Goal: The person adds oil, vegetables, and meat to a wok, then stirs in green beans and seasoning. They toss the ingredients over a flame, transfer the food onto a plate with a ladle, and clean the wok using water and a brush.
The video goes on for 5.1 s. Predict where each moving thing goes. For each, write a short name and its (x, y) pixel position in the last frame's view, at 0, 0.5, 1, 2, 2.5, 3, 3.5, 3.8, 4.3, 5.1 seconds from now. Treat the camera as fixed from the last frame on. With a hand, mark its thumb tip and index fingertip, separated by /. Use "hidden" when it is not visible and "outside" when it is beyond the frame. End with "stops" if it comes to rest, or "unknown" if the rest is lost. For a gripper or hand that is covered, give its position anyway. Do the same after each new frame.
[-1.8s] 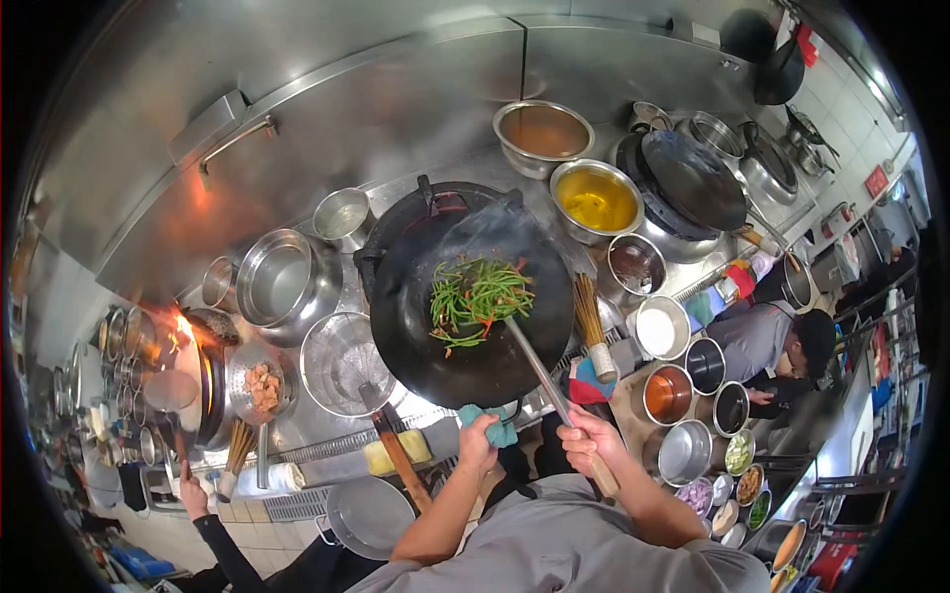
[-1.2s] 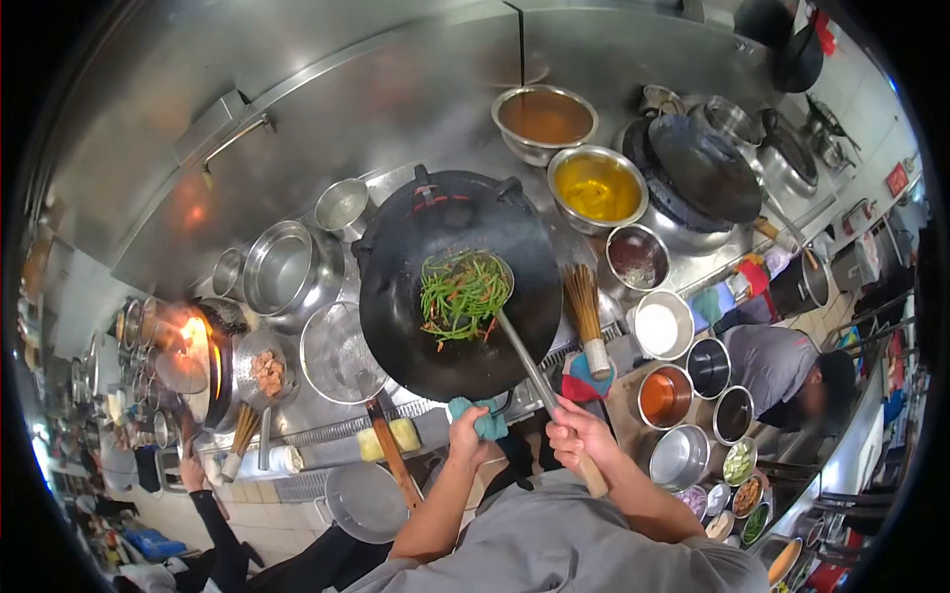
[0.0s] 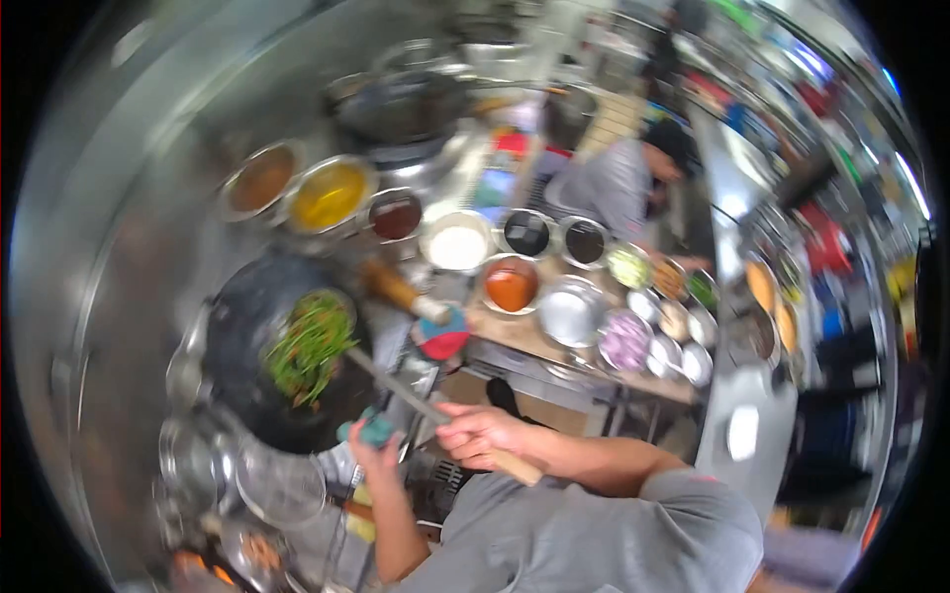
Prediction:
black two-handled wok: (289, 356) (299, 352) (332, 359) (532, 482) (548, 474) (590, 478) (635, 479) (676, 464) (758, 459) (790, 404)
long steel ladle with wooden grip: (404, 394) (576, 418) (753, 496) (735, 491) (727, 516) (732, 524) (729, 526) (733, 530) (753, 484) (765, 459)
teal cloth: (371, 430) (338, 423) (348, 433) (510, 573) (512, 582) (537, 592) (567, 591) (599, 574) (687, 534) (730, 436)
stir-fried green beans with red pepper: (310, 347) (519, 305) (781, 420) (751, 474) (751, 474) (751, 474) (751, 474) (751, 474) (751, 474) (758, 430)
left hand: (359, 420)/(364, 414) (327, 409)/(331, 404) (353, 414)/(361, 409) (507, 563)/(513, 554) (511, 574)/(514, 566) (541, 586)/(538, 576) (574, 587)/(570, 574) (606, 570)/(604, 557) (694, 532)/(696, 517) (734, 440)/(739, 419)
right hand: (442, 426)/(423, 407) (607, 483)/(584, 448) (736, 537)/(739, 514) (707, 529)/(729, 515) (696, 560)/(719, 543) (701, 566)/(723, 549) (694, 571)/(714, 555) (689, 576)/(704, 561) (725, 534)/(729, 520) (733, 503)/(748, 495)

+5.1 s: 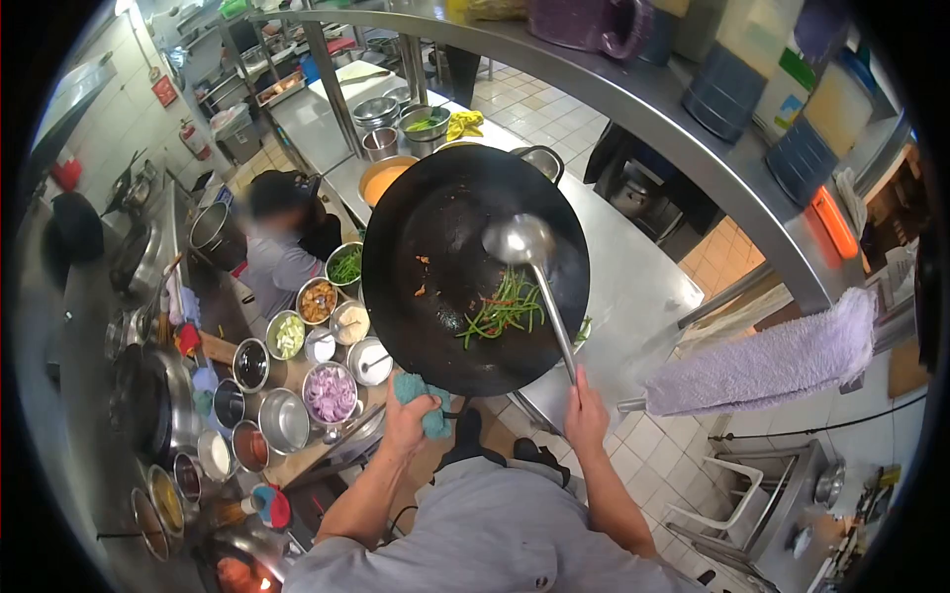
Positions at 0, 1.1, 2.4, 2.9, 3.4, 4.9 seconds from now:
black two-handled wok: (477, 270) (481, 260) (479, 232) (465, 220) (480, 230) (453, 227)
long steel ladle with wooden grip: (554, 316) (563, 377) (598, 407) (575, 353) (562, 363) (594, 398)
teal cloth: (425, 402) (402, 365) (432, 339) (425, 331) (431, 343) (411, 341)
stir-fried green beans with red pepper: (506, 308) (510, 323) (543, 325) (552, 332) stops
left hand: (435, 399)/(419, 374) (414, 365)/(413, 345) (442, 336)/(430, 316) (433, 327)/(420, 308) (443, 340)/(431, 326) (417, 334)/(409, 328)
right hand: (572, 390)/(580, 367) (596, 439)/(596, 418) (604, 477)/(615, 458) (590, 424)/(598, 403) (582, 426)/(588, 406) (597, 469)/(607, 454)

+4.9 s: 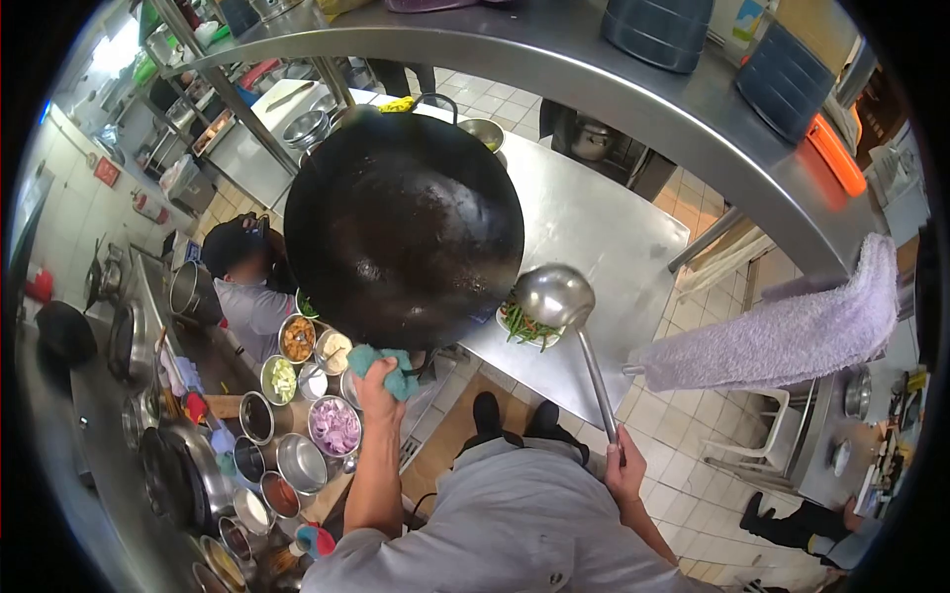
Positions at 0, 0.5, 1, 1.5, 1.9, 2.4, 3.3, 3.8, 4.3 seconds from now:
black two-handled wok: (404, 231) (387, 393) (369, 589) outside outside outside stops
long steel ladle with wooden grip: (594, 374) (551, 373) (452, 491) (347, 538) (298, 566) outside hidden hidden hidden
teal cloth: (384, 369) (440, 556) outside outside outside outside outside stops
left hand: (389, 361)/(380, 357) (443, 556)/(429, 538) outside outside outside outside outside stops
right hand: (612, 446)/(620, 428) (599, 426)/(607, 419) (533, 487)/(534, 474) (402, 550)/(402, 541) (338, 564)/(335, 560) outside unknown

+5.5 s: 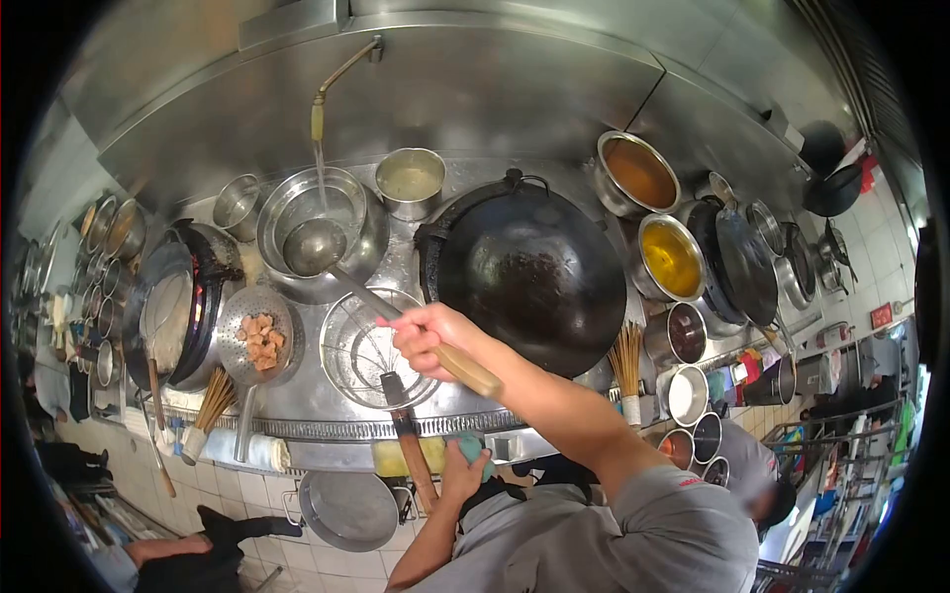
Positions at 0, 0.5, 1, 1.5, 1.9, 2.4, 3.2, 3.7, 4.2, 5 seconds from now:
long steel ladle with wooden grip: (378, 304) (555, 373) (678, 366) (578, 354) (343, 287) (307, 296) (622, 419) (611, 404) (598, 413) (444, 397)
teal cloth: (475, 451) (513, 417) (541, 400) (490, 461) (432, 493) (402, 520) (542, 446) (566, 435) (530, 464) (478, 512)
bamboo wok brush: (628, 371) (628, 371) (628, 371) (628, 371) (628, 371) (628, 371) (628, 371) (637, 375) (662, 361) (528, 260)
left hand: (487, 452)/(464, 443) (488, 396)/(513, 401) (549, 386)/(540, 387) (496, 446)/(485, 435) (448, 500)/(425, 477) (399, 519)/(399, 499) (516, 439)/(563, 410) (540, 425)/(584, 414) (502, 457)/(549, 438) (491, 521)/(471, 497)
right hand: (394, 321)/(387, 322) (597, 421)/(570, 406) (677, 418)/(671, 384) (597, 444)/(600, 438) (377, 338)/(385, 326) (309, 306)/(326, 306) (613, 461)/(606, 459) (630, 419)/(643, 407) (692, 422)/(689, 389) (552, 300)/(556, 280)

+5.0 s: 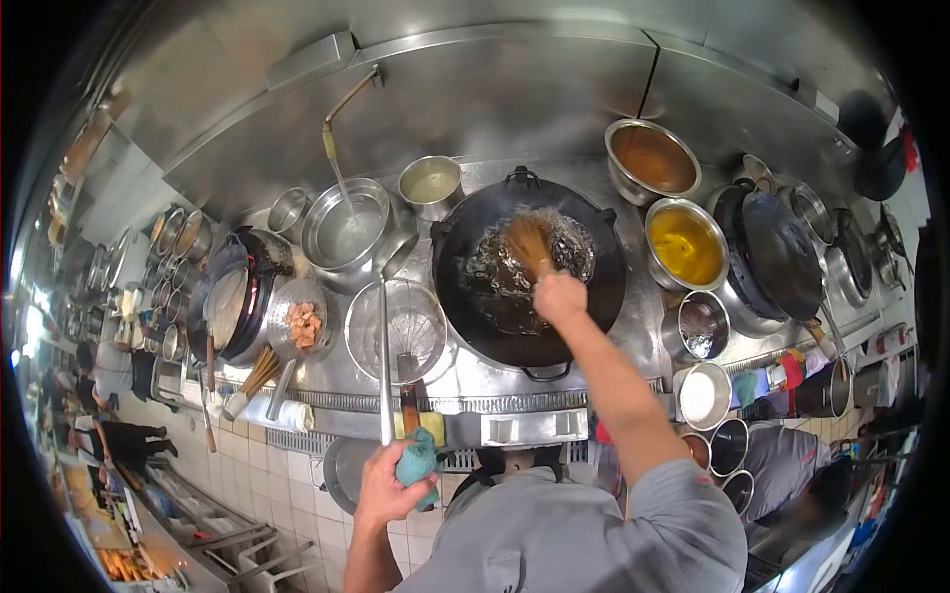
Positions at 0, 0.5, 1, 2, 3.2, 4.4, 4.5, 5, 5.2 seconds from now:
long steel ladle with wooden grip: (384, 348) (400, 397) (420, 396) (430, 375) stops
teal cloth: (419, 466) (439, 466) (454, 456) (510, 417) (513, 382) stops
bamboo wok brush: (533, 251) (545, 259) (498, 283) (568, 319) (530, 337) (522, 312) (559, 318) (578, 314) (580, 244)
left hand: (429, 476)/(415, 450) (448, 469)/(436, 455) (455, 454)/(450, 443) (491, 396)/(516, 402) (516, 370)/(513, 371) (523, 371)/(516, 369) (523, 370)/(515, 368) (517, 358)/(504, 368) (523, 364)/(509, 368)
right hand: (541, 285)/(548, 267) (552, 291)/(561, 273) (511, 304)/(518, 289) (590, 348)/(592, 327) (569, 358)/(560, 332) (544, 350)/(546, 322) (579, 350)/(579, 329) (604, 344)/(599, 325) (596, 279)/(589, 261)

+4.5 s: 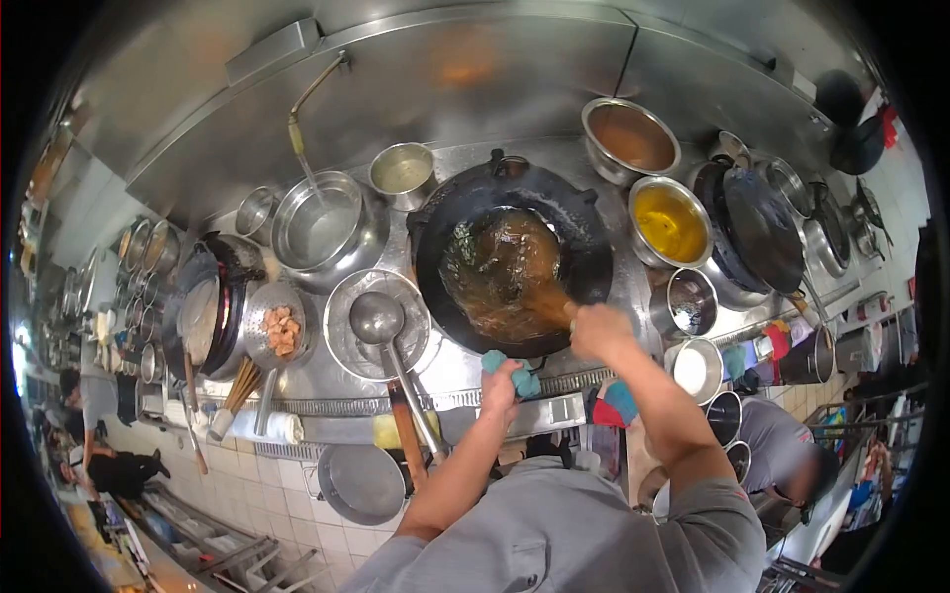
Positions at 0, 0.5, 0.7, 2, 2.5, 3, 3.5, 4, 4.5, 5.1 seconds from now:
black two-handled wok: (514, 268) (519, 264) (520, 265) (514, 298) (532, 277) (556, 258) (552, 265) (505, 286) (512, 264) (512, 264)
long steel ladle with wooden grip: (407, 385) (407, 385) (407, 385) (407, 385) (407, 385) (407, 385) (407, 385) (407, 385) (405, 400) (325, 284)
teal cloth: (512, 374) (511, 373) (511, 372) (476, 407) (486, 392) (495, 375) (488, 384) (491, 395) (499, 386) (375, 462)
bamboo wok brush: (551, 305) (569, 300) (564, 228) (626, 350) (571, 350) (555, 321) (539, 351) (635, 349) stops
left hand: (517, 361)/(508, 360) (510, 349)/(496, 360) (517, 355)/(501, 359) (489, 400)/(459, 389) (498, 388)/(466, 376) (511, 383)/(484, 365) (502, 391)/(476, 372) (499, 386)/(474, 382) (500, 375)/(482, 375) (375, 459)/(368, 450)
right hand: (575, 337)/(572, 316) (600, 329)/(593, 310) (584, 262)/(576, 244) (629, 385)/(634, 369) (602, 407)/(605, 378) (589, 374)/(589, 341) (572, 407)/(576, 372) (634, 384)/(649, 362) (456, 471)/(445, 470) (364, 336)/(374, 318)

